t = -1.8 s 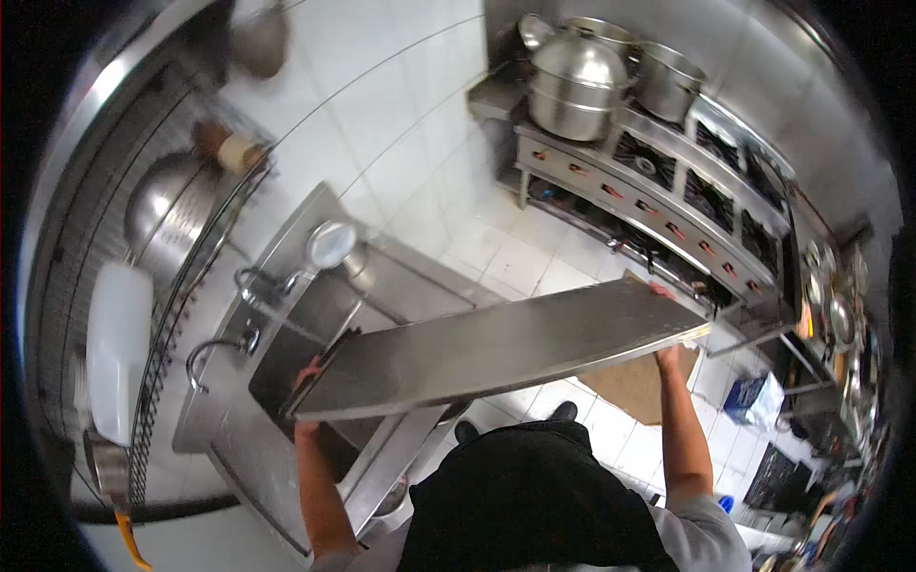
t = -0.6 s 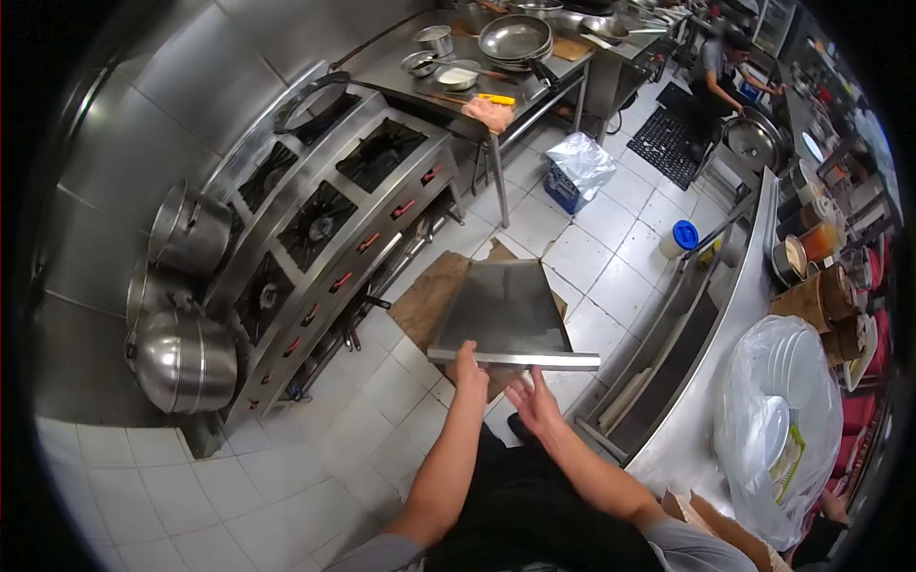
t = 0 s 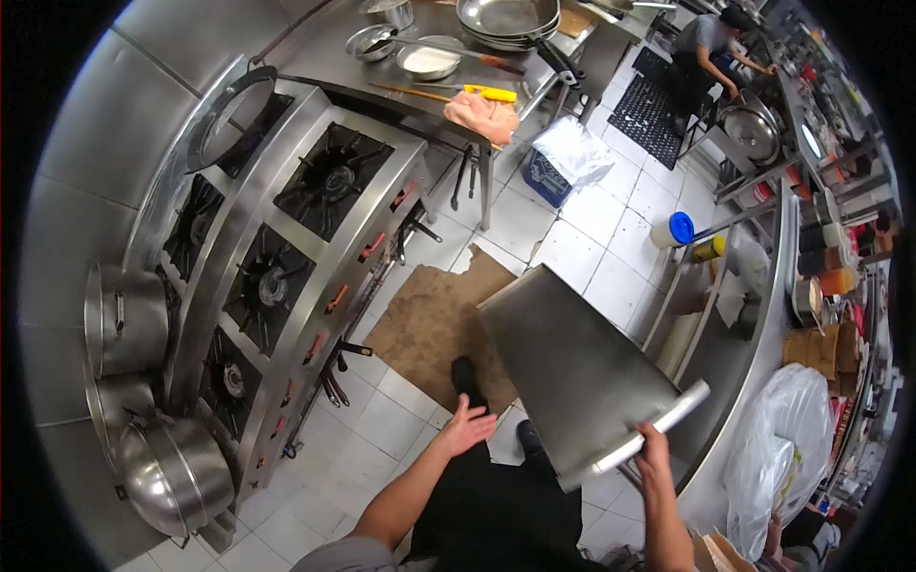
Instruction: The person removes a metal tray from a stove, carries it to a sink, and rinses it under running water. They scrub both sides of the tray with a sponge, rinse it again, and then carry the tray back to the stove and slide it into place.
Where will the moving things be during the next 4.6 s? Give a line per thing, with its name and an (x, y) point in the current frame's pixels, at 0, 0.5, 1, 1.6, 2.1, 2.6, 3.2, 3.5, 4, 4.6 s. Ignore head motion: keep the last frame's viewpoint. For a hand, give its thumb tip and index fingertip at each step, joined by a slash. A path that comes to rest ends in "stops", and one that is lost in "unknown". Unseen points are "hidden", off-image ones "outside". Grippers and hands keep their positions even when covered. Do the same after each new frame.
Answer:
rectangular steel drip tray: (570, 369) (528, 325) (495, 289) (445, 263) (401, 235) hidden hidden hidden hidden hidden
rectangular steel drip tray: hidden hidden hidden hidden hidden hidden hidden (344, 321) (385, 355) (461, 415)
left hand: (464, 396)/(487, 411) (433, 310)/(438, 321) (406, 284)/(411, 289) (412, 275)/(399, 271) (480, 168)/(475, 166) (431, 233)/(437, 232) (343, 324)/(342, 316) (349, 322)/(354, 317) (444, 395)/(452, 390) (535, 461)/(548, 452)
right hand: (638, 425)/(639, 426) (643, 386)/(641, 393) (607, 321)/(608, 326) (545, 301)/(546, 309) (473, 257)/(478, 262) (415, 214)/(413, 222) (519, 331)/(520, 335) (503, 268)/(504, 273) (417, 295)/(425, 306) (471, 357)/(474, 377)

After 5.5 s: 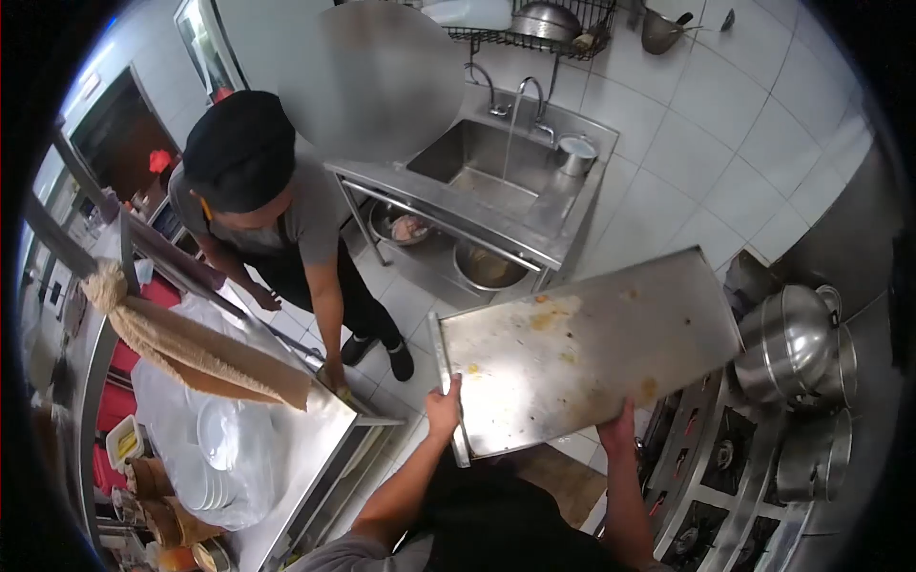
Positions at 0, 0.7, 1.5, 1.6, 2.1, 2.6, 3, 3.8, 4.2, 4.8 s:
rectangular steel drip tray: (587, 355) (468, 236) (448, 150) (454, 151) (461, 137) (460, 145) (459, 140) (459, 140) (454, 145) (446, 151)
green sponge: hidden hidden hidden hidden hidden hidden hidden (533, 122) (473, 118) (474, 178)
left hand: (459, 377)/(457, 399) (373, 280)/(376, 298) (419, 84)/(405, 95) (429, 85)/(415, 93) (422, 89)/(413, 93) (421, 100)/(409, 96) (528, 90)/(531, 89) (502, 98)/(503, 103) (412, 104)/(403, 104) (409, 108)/(399, 116)
right hand: (631, 396)/(613, 382) (527, 225)/(507, 234) (490, 179)/(475, 179) (486, 187)/(479, 184) (508, 163)/(500, 162) (511, 130)/(502, 136) (540, 124)/(541, 128) (540, 115)/(533, 116) (478, 110)/(480, 116) (461, 183)/(475, 175)

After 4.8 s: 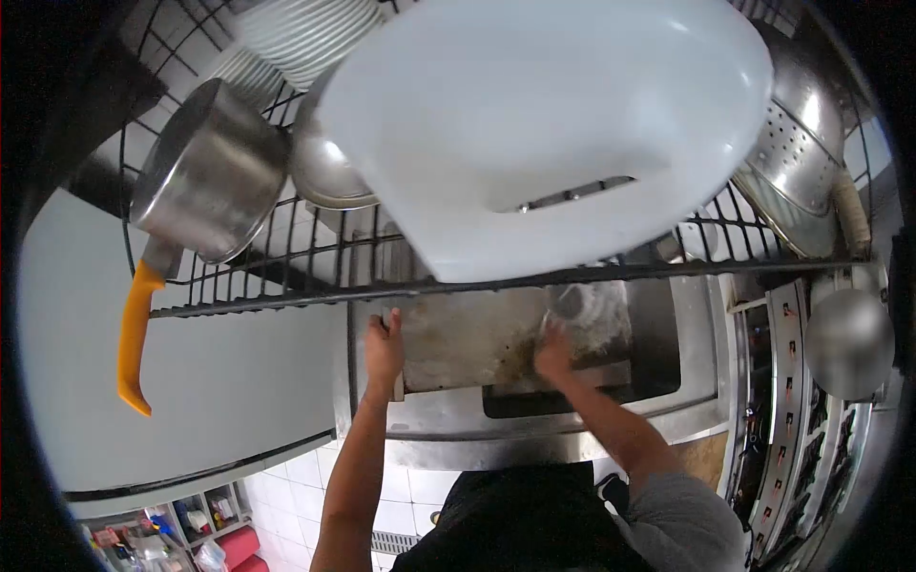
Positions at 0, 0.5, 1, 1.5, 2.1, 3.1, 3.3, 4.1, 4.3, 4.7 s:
green sponge: (552, 329) (423, 335) (439, 293) (428, 299) (431, 271) hidden hidden (572, 351) (542, 356) (569, 340)
right hand: (542, 348)/(548, 319) (434, 348)/(424, 340) (440, 301)/(435, 293) (431, 323)/(426, 308) (441, 294)/(427, 280) (483, 307)/(480, 280) (476, 282)/(475, 275) (574, 360)/(569, 350) (549, 364)/(539, 362) (571, 349)/(563, 344)

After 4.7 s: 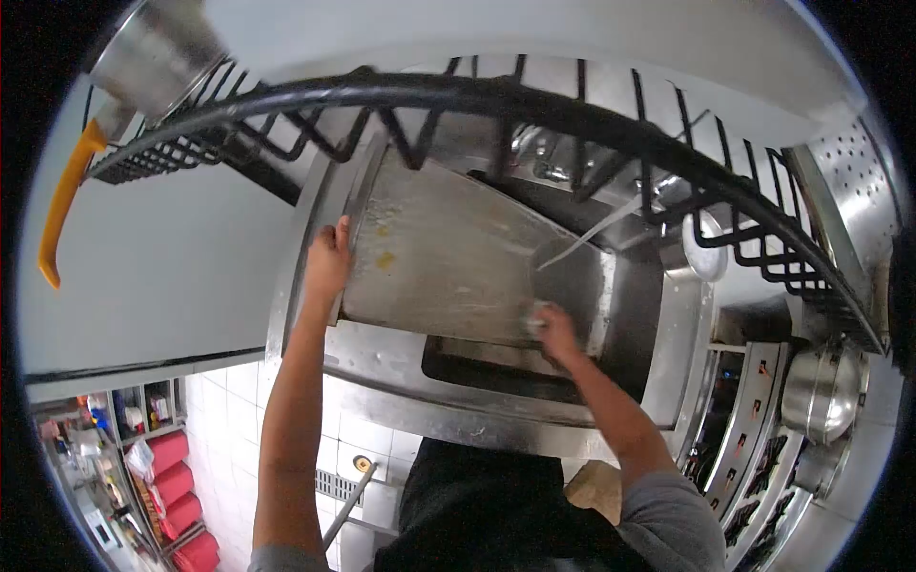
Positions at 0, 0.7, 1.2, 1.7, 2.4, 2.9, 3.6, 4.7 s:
green sponge: (538, 317) (522, 305) (474, 316) (457, 320) (379, 279) (431, 199) (640, 395) (683, 351)
left hand: (344, 220)/(339, 242) (345, 220)/(338, 243) (344, 221)/(337, 245) (343, 221)/(337, 246) (345, 220)/(340, 244) (348, 218)/(343, 243) (705, 265)/(707, 252) (707, 244)/(691, 229)
right hand: (537, 327)/(530, 319) (525, 316)/(520, 304) (478, 327)/(471, 316) (464, 331)/(452, 325) (389, 279)/(380, 268) (427, 215)/(425, 201) (659, 389)/(646, 373) (706, 354)/(686, 335)

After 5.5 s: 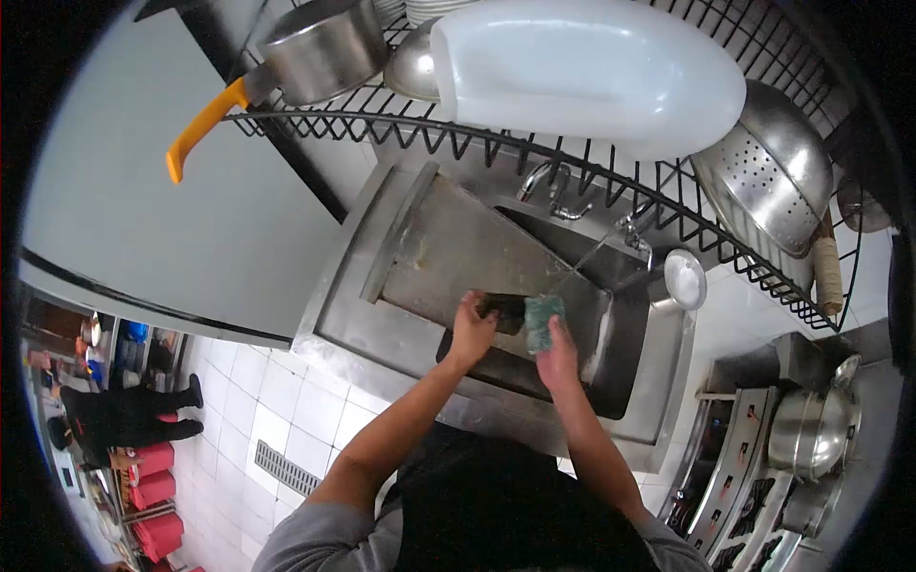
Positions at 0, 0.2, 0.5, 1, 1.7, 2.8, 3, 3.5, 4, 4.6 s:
rectangular steel drip tray: (490, 269) (490, 269) (490, 269) (503, 279) (506, 286) stops
green sponge: (544, 323) (520, 317) (491, 303) (422, 279) (437, 220) (432, 260) (454, 228) (426, 238) (433, 214) (414, 189)
dark scouring pad: (501, 312) (496, 311) (477, 294) (417, 269) (430, 222) (425, 256) (450, 226) (423, 231) (427, 208) hidden
left hand: (491, 311)/(487, 300) (488, 320)/(491, 300) (478, 326)/(464, 293) (392, 250)/(376, 237) (404, 240)/(390, 256) (401, 240)/(388, 258) (402, 238)/(389, 254) (401, 237)/(391, 254) (389, 230)/(395, 249) (374, 244)/(375, 240)
right hand: (555, 321)/(549, 311) (524, 319)/(528, 310) (482, 319)/(486, 307) (422, 291)/(432, 271) (436, 234)/(438, 216) (436, 271)/(439, 254) (457, 236)/(462, 221) (431, 249)/(428, 233) (439, 227)/(437, 205) (417, 205)/(414, 182)

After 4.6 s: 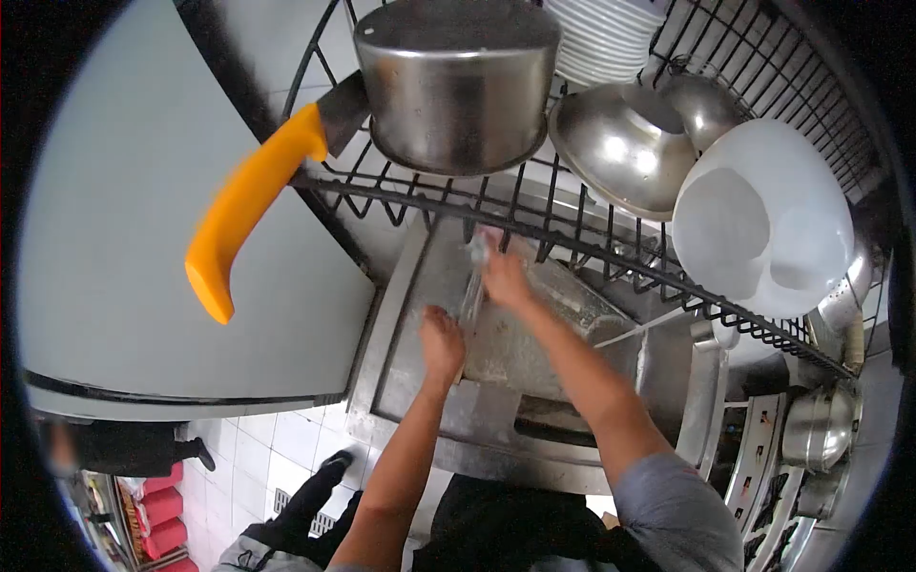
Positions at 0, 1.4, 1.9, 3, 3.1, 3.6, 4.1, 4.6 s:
rectangular steel drip tray: (547, 332) (570, 342) (575, 346) (555, 332) (555, 342) (563, 332) stops
dark scouring pad: hidden (496, 326) hidden (591, 394) (563, 376) (502, 331) (503, 294) (498, 340)
left hand: (447, 317)/(445, 311) (488, 303)/(459, 308) (499, 304)/(461, 311) (460, 310)/(454, 294) (466, 310)/(443, 308) (494, 294)/(463, 311) stops
right hand: (485, 266)/(480, 239) (508, 352)/(509, 325) (545, 308)/(557, 290) (596, 407)/(597, 393) (565, 402)/(567, 378) (510, 352)/(505, 336) (509, 316)/(505, 294) (507, 349)/(505, 334)

